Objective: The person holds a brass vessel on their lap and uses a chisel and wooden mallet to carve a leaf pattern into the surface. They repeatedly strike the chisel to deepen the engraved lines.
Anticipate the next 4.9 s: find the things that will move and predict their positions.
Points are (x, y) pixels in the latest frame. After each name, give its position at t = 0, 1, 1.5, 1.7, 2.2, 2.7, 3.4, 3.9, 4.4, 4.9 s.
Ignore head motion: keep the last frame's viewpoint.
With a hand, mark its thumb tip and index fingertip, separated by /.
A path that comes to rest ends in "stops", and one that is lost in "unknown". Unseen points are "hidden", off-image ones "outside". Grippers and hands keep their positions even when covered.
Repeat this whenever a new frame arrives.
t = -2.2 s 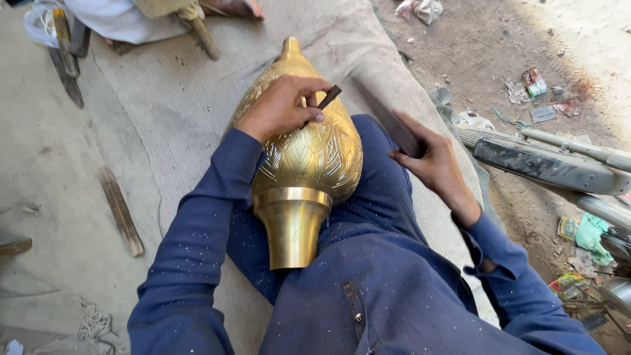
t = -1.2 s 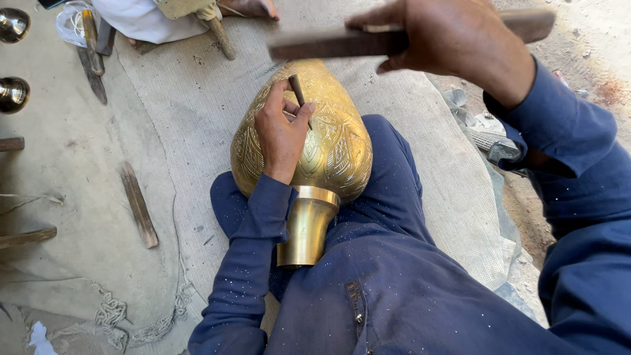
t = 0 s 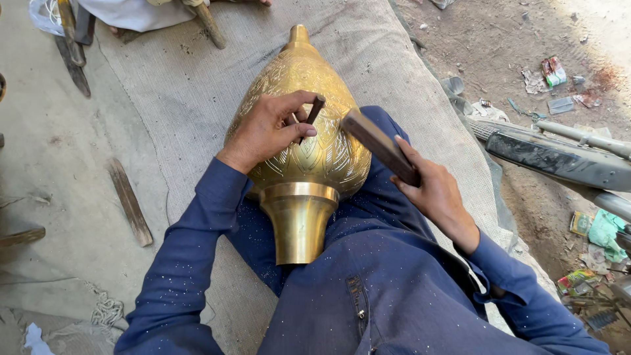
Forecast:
small dark metal chisel: (312, 116) (319, 127) (315, 117) (318, 119) (320, 129) (320, 130) (321, 129) (322, 133) (321, 127) (320, 133)
dark wooden mallet bar: (385, 151) (396, 133) (395, 133) (412, 119) (394, 134) (433, 133) (391, 137) (420, 130) (394, 136) (415, 132)
left hand: (314, 132)/(320, 100) (321, 143)/(333, 111) (318, 133)/(324, 101) (320, 135)/(326, 103) (321, 144)/(334, 111) (320, 147)/(332, 114) (324, 142)/(333, 110) (321, 146)/(333, 115) (324, 141)/(331, 111) (320, 147)/(331, 115)
right hand: (390, 182)/(403, 132) (391, 173)/(409, 129) (393, 171)/(410, 125) (395, 163)/(417, 113) (394, 174)/(410, 126) (398, 170)/(419, 127) (396, 169)/(408, 121) (395, 174)/(417, 127) (396, 168)/(413, 119) (398, 172)/(422, 124)

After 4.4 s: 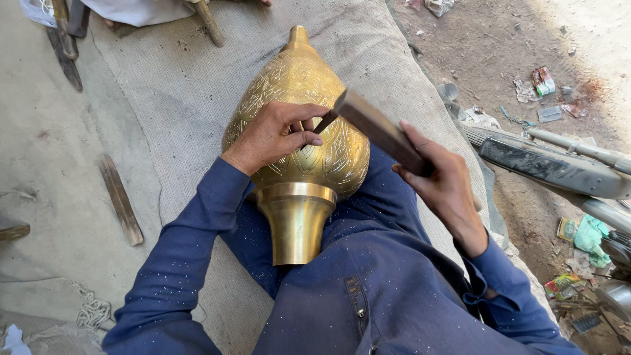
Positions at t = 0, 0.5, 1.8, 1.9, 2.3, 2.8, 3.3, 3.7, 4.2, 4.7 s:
small dark metal chisel: (319, 128) (319, 134) (317, 134) (318, 135) (316, 142) (316, 131) (318, 137) (318, 140) (315, 131) (318, 134)
dark wooden mallet bar: (391, 139) (412, 135) (413, 137) (411, 140) (429, 142) (393, 137) (410, 140) (391, 152) (417, 137) (436, 135)
left hand: (322, 142)/(330, 113) (318, 148)/(330, 116) (318, 146)/(327, 116) (318, 147)/(327, 119) (315, 154)/(326, 126) (320, 145)/(324, 113) (321, 150)/(325, 119) (318, 155)/(326, 126) (318, 144)/(318, 115) (321, 148)/(323, 117)
right hand: (393, 171)/(410, 123) (395, 175)/(419, 128) (397, 180)/(423, 129) (399, 179)/(431, 129) (394, 187)/(425, 135) (397, 183)/(415, 126) (395, 187)/(426, 130) (392, 194)/(413, 144) (396, 184)/(429, 127) (400, 183)/(426, 124)

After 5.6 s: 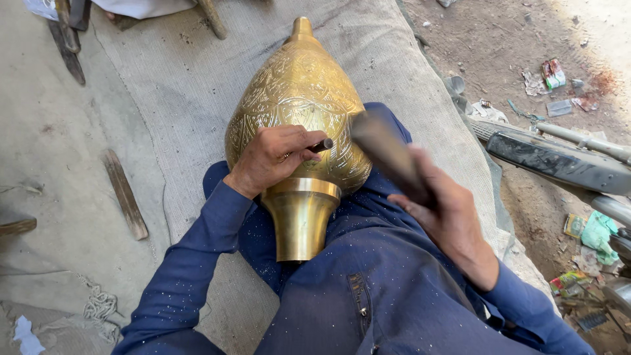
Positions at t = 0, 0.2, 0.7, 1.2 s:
small dark metal chisel: (317, 149) (301, 125) (320, 131) (322, 135)
dark wooden mallet bar: (396, 165) (408, 178) (392, 138) (391, 146)
left hand: (314, 154)/(324, 137) (312, 137)/(309, 114) (321, 141)/(326, 111) (321, 147)/(330, 115)
right hand: (395, 199)/(427, 145) (382, 208)/(399, 170) (404, 179)/(425, 163) (400, 189)/(421, 172)

